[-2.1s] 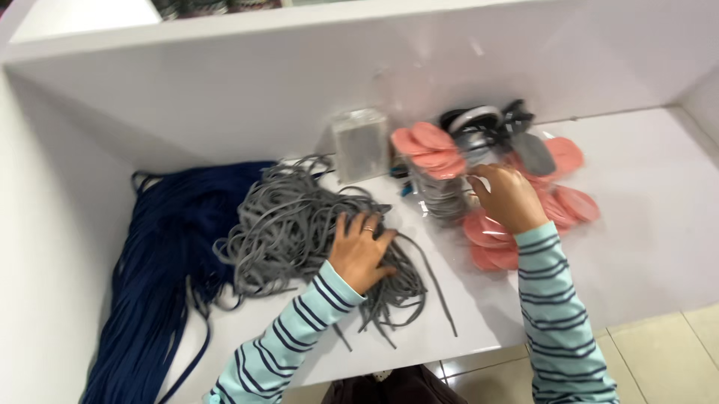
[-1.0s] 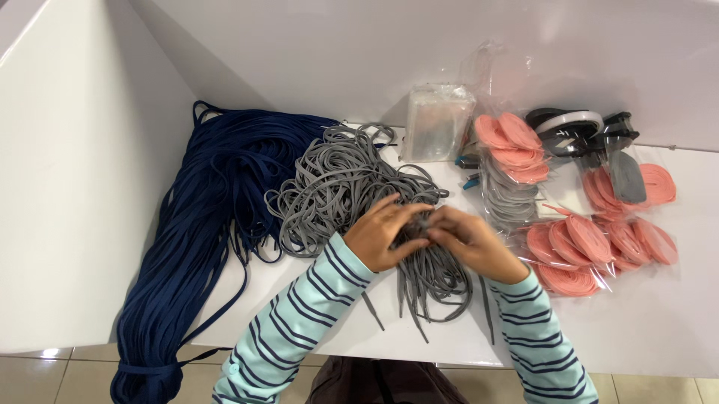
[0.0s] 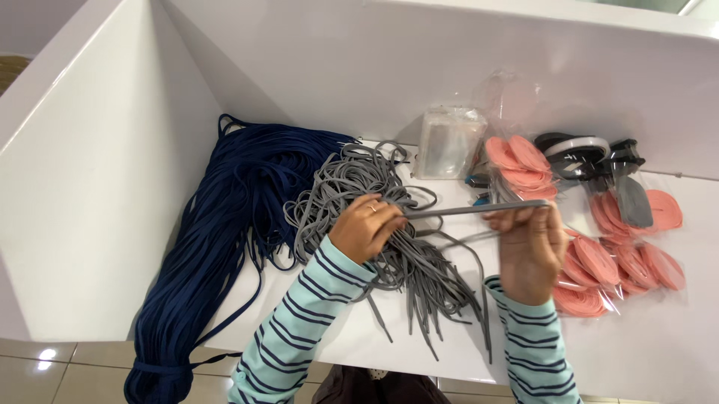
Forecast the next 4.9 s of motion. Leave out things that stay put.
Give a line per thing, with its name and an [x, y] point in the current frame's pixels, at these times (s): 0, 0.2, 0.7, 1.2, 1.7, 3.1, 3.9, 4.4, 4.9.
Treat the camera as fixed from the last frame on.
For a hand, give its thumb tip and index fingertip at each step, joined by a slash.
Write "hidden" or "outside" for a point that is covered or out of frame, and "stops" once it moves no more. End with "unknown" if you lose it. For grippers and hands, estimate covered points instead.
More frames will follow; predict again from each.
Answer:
pile of grey shoelaces: [366, 215] [369, 215] [369, 213] [369, 213] [370, 217] [378, 222] stops
single grey shoelace: [472, 210] [461, 215] [435, 226] [418, 227] [451, 215] [421, 223] stops
left hand: [405, 219]/[400, 222] [398, 213]/[397, 217] [416, 231]/[404, 233] [418, 232]/[409, 232] [402, 211]/[395, 216] [413, 221]/[401, 224] [394, 206]/[387, 210] [404, 220]/[403, 221] [394, 210]/[391, 202]
right hand: [546, 211]/[522, 221] [475, 220]/[477, 207] [476, 224]/[457, 237] [419, 240]/[417, 219] [522, 224]/[499, 240] [437, 231]/[430, 210] [472, 233]/[464, 252] [406, 248]/[409, 243] [449, 233]/[440, 238]

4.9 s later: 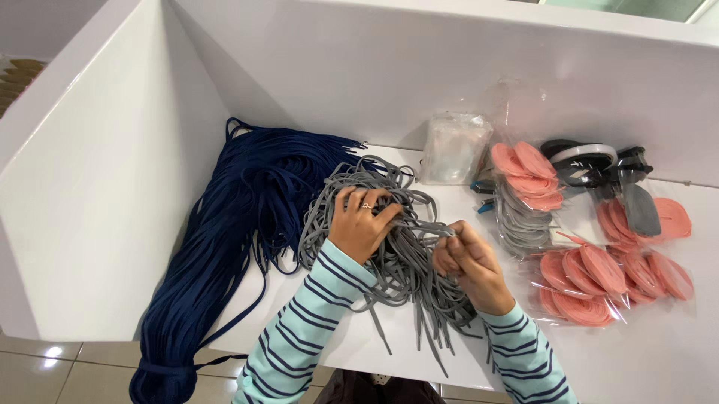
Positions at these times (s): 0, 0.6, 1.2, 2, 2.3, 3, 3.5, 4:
single grey shoelace: [429, 228] [449, 234] [441, 235] [430, 235] [429, 231] [427, 222] [434, 228] hidden
left hand: [398, 216]/[395, 208] [402, 227]/[403, 218] [400, 218]/[398, 222] [394, 205]/[395, 209] [392, 204]/[390, 212] [399, 219]/[397, 203] [368, 193]/[379, 188] [399, 213]/[403, 212]
right hand: [452, 240]/[443, 245] [499, 249]/[494, 256] [414, 248]/[418, 227] [449, 248]/[437, 265] [430, 235]/[427, 219] [440, 228]/[430, 246] [462, 241]/[454, 259] [426, 242]/[445, 217]

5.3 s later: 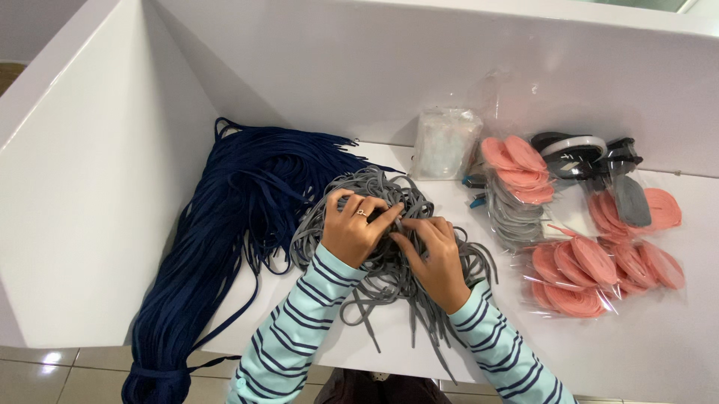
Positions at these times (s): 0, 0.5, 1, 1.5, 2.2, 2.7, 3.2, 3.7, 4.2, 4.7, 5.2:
single grey shoelace: hidden hidden [407, 230] [392, 241] [370, 257] [413, 232] [385, 228] [370, 200] [406, 224] [378, 231] [401, 224]
left hand: [395, 208]/[398, 208] [378, 196]/[383, 197] [403, 215]/[407, 212] [380, 205]/[384, 194] [342, 190]/[359, 177] [409, 237]/[418, 257] [366, 197]/[384, 201] [366, 198]/[379, 212] [379, 200]/[390, 213] [335, 187]/[353, 185] [400, 216]/[418, 214]
right hand: [398, 233]/[402, 225] [463, 224]/[451, 235] [410, 236]/[402, 240] [449, 231]/[439, 221] [393, 252]/[391, 263] [426, 231]/[414, 229] [429, 229]/[416, 209] [427, 220]/[422, 216] [436, 239]/[439, 238] [431, 292]/[453, 304] [402, 242]/[399, 237]

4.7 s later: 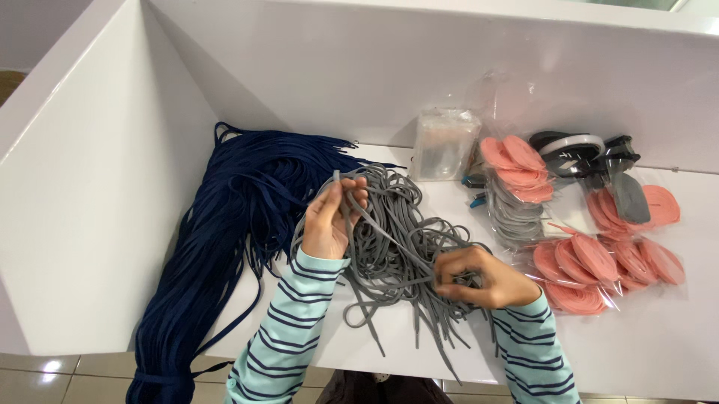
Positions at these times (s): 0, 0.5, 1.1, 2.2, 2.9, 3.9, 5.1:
single grey shoelace: [380, 230] [402, 222] [379, 217] [402, 222] [394, 224] [404, 227] [406, 237]
left hand: [336, 187]/[354, 184] [401, 215]/[419, 212] [336, 188]/[355, 179] [395, 213]/[412, 210] [377, 200]/[396, 196] [398, 210]/[415, 208] [380, 203]/[398, 197]
right hand: [434, 289]/[455, 300] [403, 240]/[401, 235] [458, 263]/[461, 268] [422, 240]/[412, 237] [429, 241]/[428, 257] [433, 236]/[422, 237] [424, 272]/[429, 276]

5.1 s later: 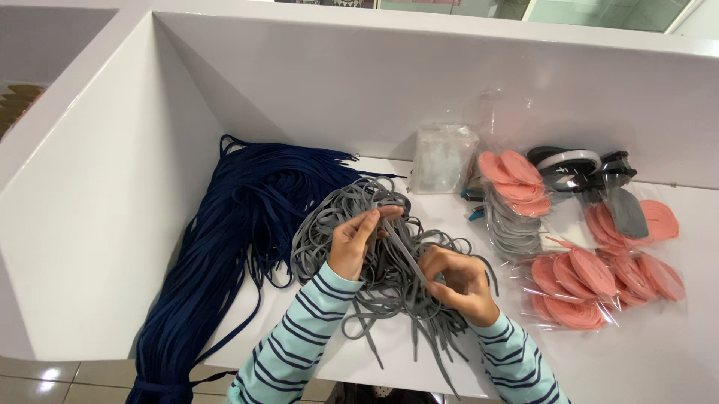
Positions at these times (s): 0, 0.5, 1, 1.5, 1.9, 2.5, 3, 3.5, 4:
left hand: [377, 213]/[395, 208] [413, 242]/[422, 234] [384, 217]/[399, 212] [412, 237]/[421, 232] [393, 221]/[408, 215] [385, 214]/[401, 211] [396, 225]/[412, 221] [382, 214]/[394, 200] [377, 209]/[388, 198]
right hand: [419, 282]/[424, 286] [409, 260]/[405, 261] [431, 264]/[429, 288] [410, 252]/[407, 254] [424, 275]/[429, 281] [420, 258]/[419, 266] [414, 244]/[407, 242] [414, 256]/[414, 267] [421, 247]/[423, 259]

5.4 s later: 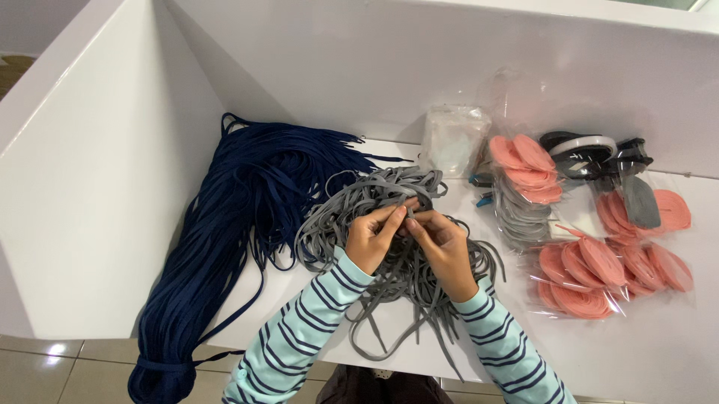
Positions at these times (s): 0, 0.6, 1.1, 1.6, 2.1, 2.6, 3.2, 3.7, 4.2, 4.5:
single grey shoelace: [409, 213] [396, 215] [401, 221] [412, 219] [402, 226] [401, 220] [428, 220] stops
left hand: [406, 207]/[414, 199] [374, 190]/[383, 177] [399, 204]/[412, 193] [412, 222]/[420, 208] [389, 202]/[393, 192] [393, 205]/[398, 197] [416, 225]/[419, 218] [418, 227]/[421, 215] [419, 230]/[427, 215] [418, 227]/[429, 214]
right hand: [411, 220]/[404, 222] [436, 227]/[433, 228] [402, 233]/[404, 231] [409, 239]/[406, 231] [397, 255]/[395, 247] [410, 241]/[410, 235] [441, 225]/[438, 225] [427, 233]/[430, 225] [430, 231]/[442, 214] [428, 231]/[434, 215]

